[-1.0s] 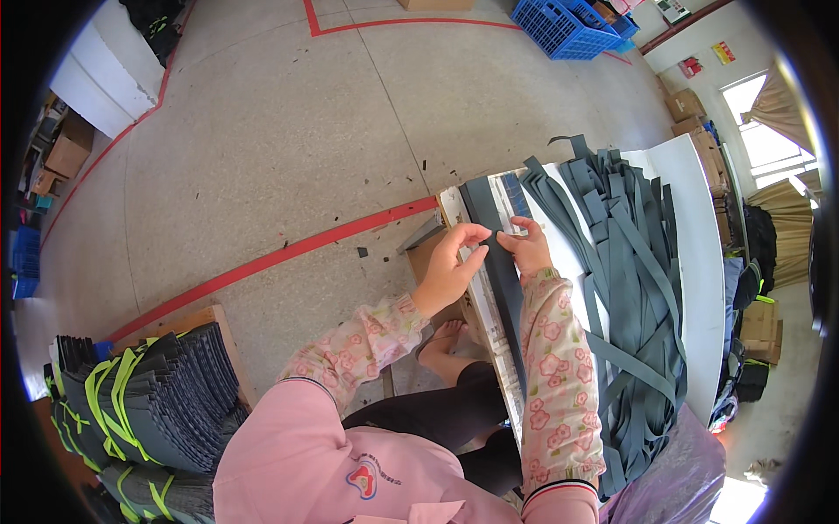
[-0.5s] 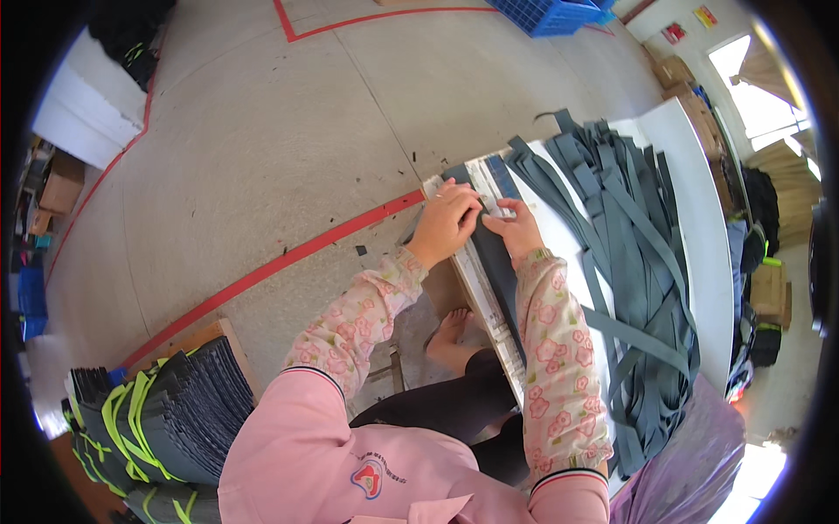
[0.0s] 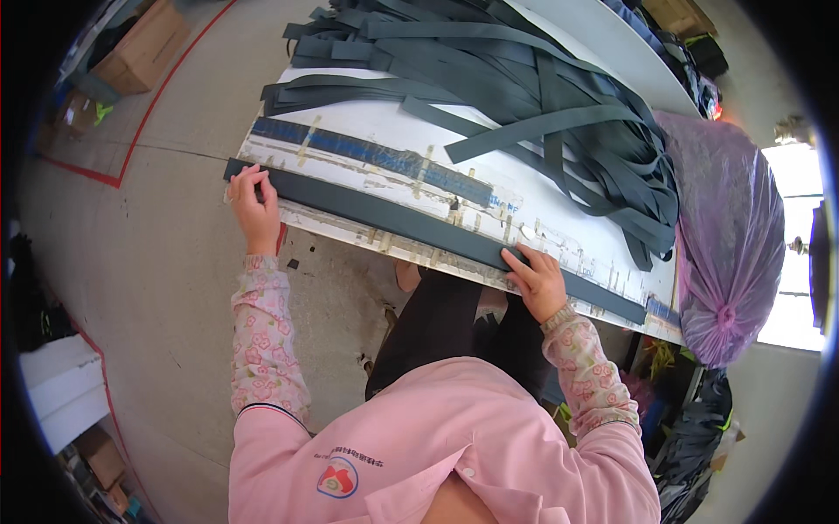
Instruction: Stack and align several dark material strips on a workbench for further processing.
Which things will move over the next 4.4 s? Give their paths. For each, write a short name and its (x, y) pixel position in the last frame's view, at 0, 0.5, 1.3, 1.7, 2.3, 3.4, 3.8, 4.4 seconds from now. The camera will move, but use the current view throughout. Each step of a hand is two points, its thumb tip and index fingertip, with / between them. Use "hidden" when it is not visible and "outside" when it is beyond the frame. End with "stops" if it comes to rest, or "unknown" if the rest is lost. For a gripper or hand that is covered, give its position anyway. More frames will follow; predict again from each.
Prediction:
dark gray webbing strip: (426, 228) (466, 248) (547, 273) (553, 269) (552, 267) (489, 256) (451, 241) (447, 238)
small white chalk piece: (527, 232) (527, 232) (527, 232) (527, 232) (527, 232) (507, 220) (466, 250) (449, 248)
left hand: (265, 180)/(264, 175) (316, 193)/(314, 187) (393, 237)/(399, 233) (388, 231)/(394, 226) (384, 229)/(387, 226) (417, 248)/(423, 242) (432, 251)/(435, 242) (435, 250)/(437, 246)
right hand: (509, 275)/(503, 252) (529, 286)/(530, 265) (607, 312)/(610, 290) (603, 297)/(618, 276) (612, 282)/(612, 279) (504, 228)/(512, 224) (467, 258)/(469, 245) (453, 249)/(456, 243)

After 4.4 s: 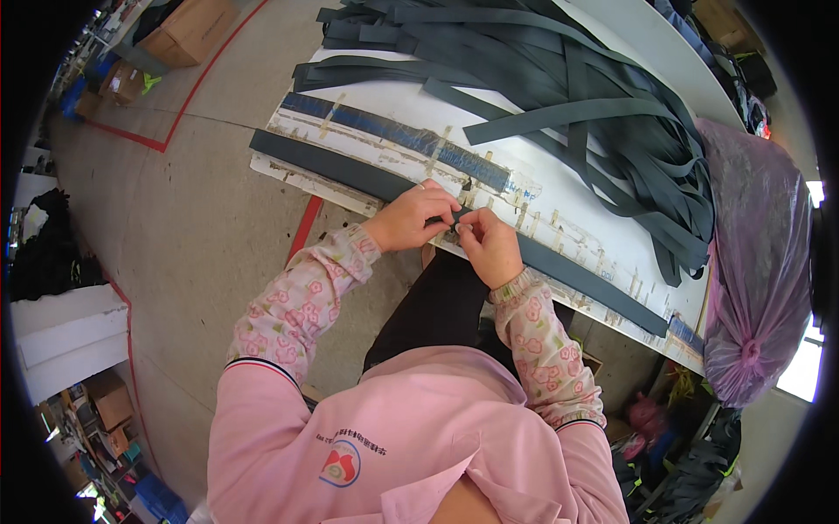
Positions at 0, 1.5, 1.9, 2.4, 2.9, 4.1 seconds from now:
dark gray webbing strip: (458, 217) (513, 244) (519, 246) (546, 227) (517, 153) (560, 214)
small white chalk piece: (459, 228) (559, 276) (566, 279) (530, 259) (487, 237) hidden
left hand: (445, 229)/(446, 225) (434, 224)/(434, 216) (435, 222)/(436, 215) (422, 202)/(423, 196) (441, 220)/(449, 206) (390, 176)/(397, 166)
right hand: (462, 229)/(467, 224) (558, 277)/(559, 275) (561, 280)/(562, 277) (507, 243)/(514, 206) (492, 242)/(490, 235) (646, 280)/(642, 280)

